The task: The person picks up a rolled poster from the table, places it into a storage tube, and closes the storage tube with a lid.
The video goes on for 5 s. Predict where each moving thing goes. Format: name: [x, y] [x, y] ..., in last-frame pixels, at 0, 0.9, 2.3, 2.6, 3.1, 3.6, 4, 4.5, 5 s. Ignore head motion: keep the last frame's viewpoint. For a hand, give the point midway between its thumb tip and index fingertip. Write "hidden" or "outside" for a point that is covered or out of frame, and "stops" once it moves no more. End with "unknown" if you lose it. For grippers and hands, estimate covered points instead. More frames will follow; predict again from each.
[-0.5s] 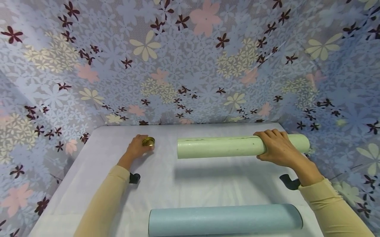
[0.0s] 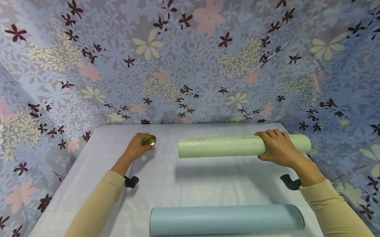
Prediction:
round gold metal lid: [149, 141] [156, 140] [168, 140] [171, 141] [173, 142] [174, 143] [174, 143] [176, 144] hidden
left hand: [157, 139] [163, 138] [173, 140] [175, 140] [178, 141] stops

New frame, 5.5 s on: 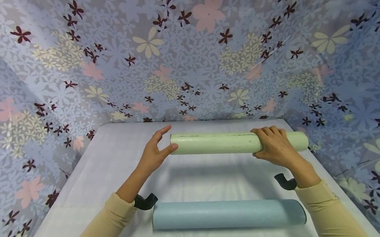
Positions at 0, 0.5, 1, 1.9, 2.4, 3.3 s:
light green storage tube: [239, 143] [234, 146] [227, 152] [220, 169] [219, 170] [216, 172]
left hand: [179, 135] [189, 146] [185, 154] [182, 169] [182, 171] [176, 159]
right hand: [257, 143] [249, 146] [242, 151] [235, 167] [234, 171] [233, 163]

